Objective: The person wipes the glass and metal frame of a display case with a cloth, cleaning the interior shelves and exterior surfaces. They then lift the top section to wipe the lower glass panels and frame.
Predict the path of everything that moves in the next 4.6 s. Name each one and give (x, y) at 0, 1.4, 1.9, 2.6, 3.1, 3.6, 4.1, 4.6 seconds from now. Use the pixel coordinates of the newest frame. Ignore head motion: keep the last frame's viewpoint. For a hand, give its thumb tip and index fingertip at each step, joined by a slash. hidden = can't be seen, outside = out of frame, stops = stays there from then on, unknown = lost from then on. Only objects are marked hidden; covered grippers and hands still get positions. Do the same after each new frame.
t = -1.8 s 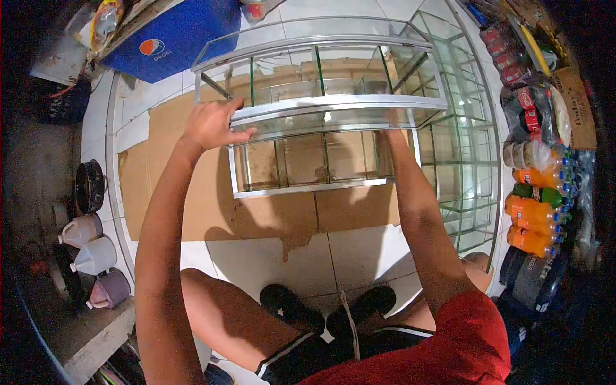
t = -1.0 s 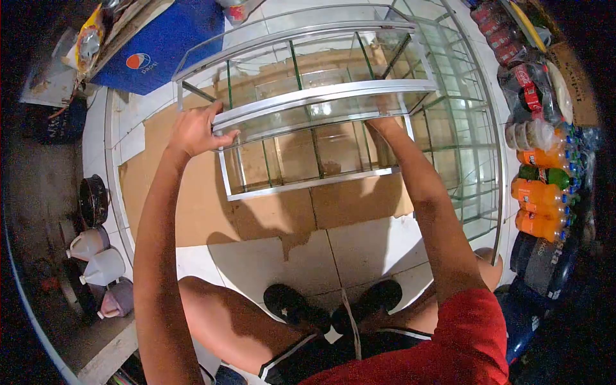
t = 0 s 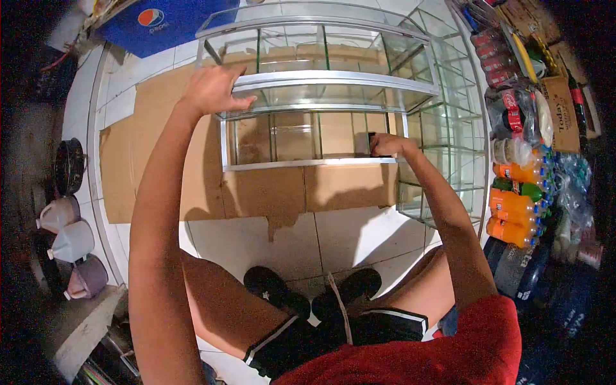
dark purple cloth: (374, 144) (371, 125) (372, 146) (379, 148) (378, 149) (377, 144) (377, 134) (371, 105)
right hand: (375, 155)/(376, 154) (368, 129)/(364, 121) (371, 152)/(366, 151) (368, 153)/(368, 152) (365, 156)/(366, 154) (370, 142)/(369, 139) (373, 127)/(370, 122) (361, 102)/(362, 92)

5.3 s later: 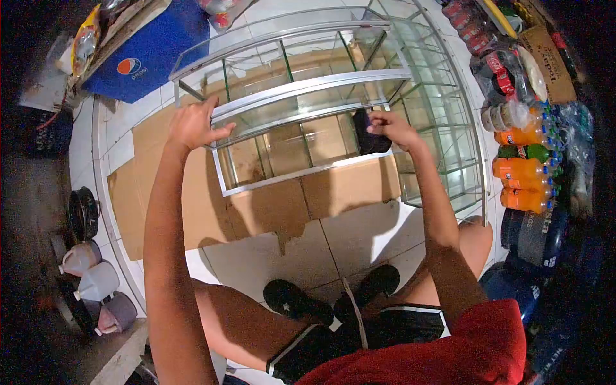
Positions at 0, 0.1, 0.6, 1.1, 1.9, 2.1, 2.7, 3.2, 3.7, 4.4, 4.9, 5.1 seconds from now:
dark purple cloth: (371, 134) (374, 136) (319, 141) (317, 136) (305, 118) (305, 118) (313, 119) (301, 109) (300, 104) (299, 105) (303, 100) (309, 129)
right hand: (368, 132)/(364, 125) (372, 129)/(366, 121) (333, 146)/(321, 137) (316, 136)/(308, 124) (296, 113)/(293, 102) (296, 112)/(297, 102) (305, 125)/(304, 113) (294, 102)/(301, 98) (305, 103)/(302, 91) (312, 100)/(313, 86) (295, 110)/(292, 99) (310, 129)/(306, 123)

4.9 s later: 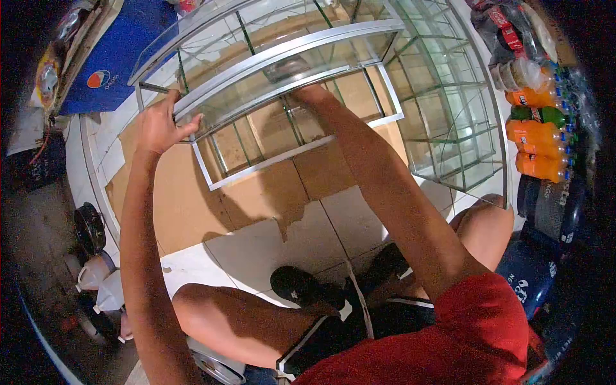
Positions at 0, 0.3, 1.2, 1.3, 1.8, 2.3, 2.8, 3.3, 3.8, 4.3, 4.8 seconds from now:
dark purple cloth: (285, 71) (293, 103) (316, 124) (315, 124) (298, 101) (289, 75) (290, 69) (288, 66) (300, 68) (311, 97) (300, 100)
right hand: (277, 83)/(273, 72) (294, 102)/(289, 96) (317, 127)/(317, 125) (318, 126)/(318, 123) (307, 104)/(305, 97) (288, 60)/(282, 53) (311, 55)/(293, 46) (309, 64)/(295, 58) (311, 60)/(305, 49) (316, 89)/(310, 84) (303, 95)/(303, 89)

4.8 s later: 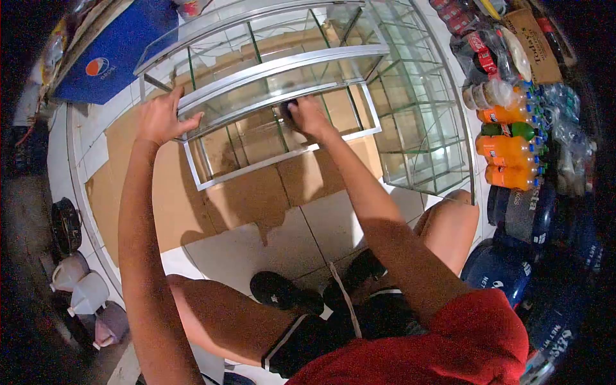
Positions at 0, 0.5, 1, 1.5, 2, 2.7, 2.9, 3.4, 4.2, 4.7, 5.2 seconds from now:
dark purple cloth: (290, 111) (280, 100) (290, 132) (304, 135) (304, 138) (316, 135) (316, 137) (303, 141) (298, 136) (289, 114) (288, 118)
left hand: (198, 114)/(180, 91) (198, 114)/(181, 90) (198, 114)/(181, 92) (195, 116)/(178, 92) (195, 119)/(179, 93) (195, 119)/(178, 92) (194, 118)/(179, 88) (194, 117)/(179, 89) (195, 125)/(172, 101) (196, 123)/(174, 100) (196, 121)/(177, 95)
right hand: (293, 106)/(292, 100) (269, 97)/(269, 88) (288, 136)/(286, 129) (295, 141)/(298, 141) (302, 138)/(296, 139) (301, 146)/(303, 141) (302, 147)/(309, 145) (298, 136)/(296, 141) (285, 134)/(285, 131) (286, 109)/(281, 102) (281, 73)/(274, 72)

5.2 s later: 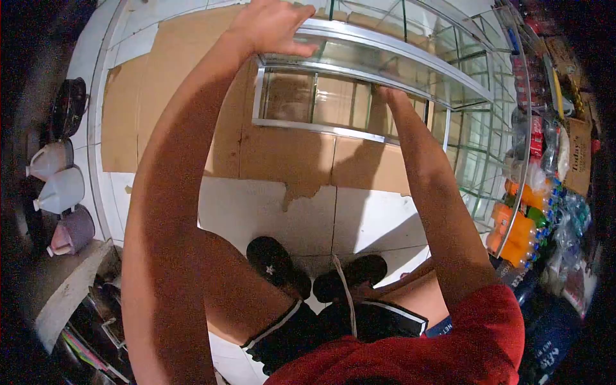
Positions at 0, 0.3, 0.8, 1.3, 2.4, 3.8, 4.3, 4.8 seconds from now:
dark purple cloth: (374, 101) (373, 103) (372, 124) (386, 114) (374, 96) (379, 131) (407, 114) (417, 152)
left hand: (311, 50)/(300, 14) (314, 45)/(313, 9) (317, 46)/(309, 10) (316, 46)/(308, 12) (313, 46)/(304, 12) stops
right hand: (387, 58)/(380, 53) (374, 91)/(367, 91) (366, 122)/(359, 121) (394, 121)/(393, 110) (370, 102)/(377, 86) (371, 132)/(366, 132) (418, 110)/(404, 101) (433, 142)/(421, 126)

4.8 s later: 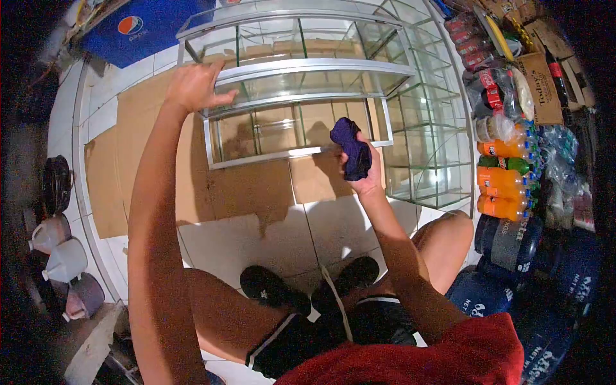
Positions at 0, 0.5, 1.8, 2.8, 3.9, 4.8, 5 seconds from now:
dark purple cloth: (351, 149) (344, 199) (341, 189) (346, 195) (338, 191) (263, 130) (275, 122)
right hand: (363, 135)/(347, 125) (351, 164)/(339, 183) (345, 161)/(339, 175) (353, 161)/(348, 180) (338, 157)/(339, 175) (267, 130)/(267, 122) (266, 137)/(258, 127)

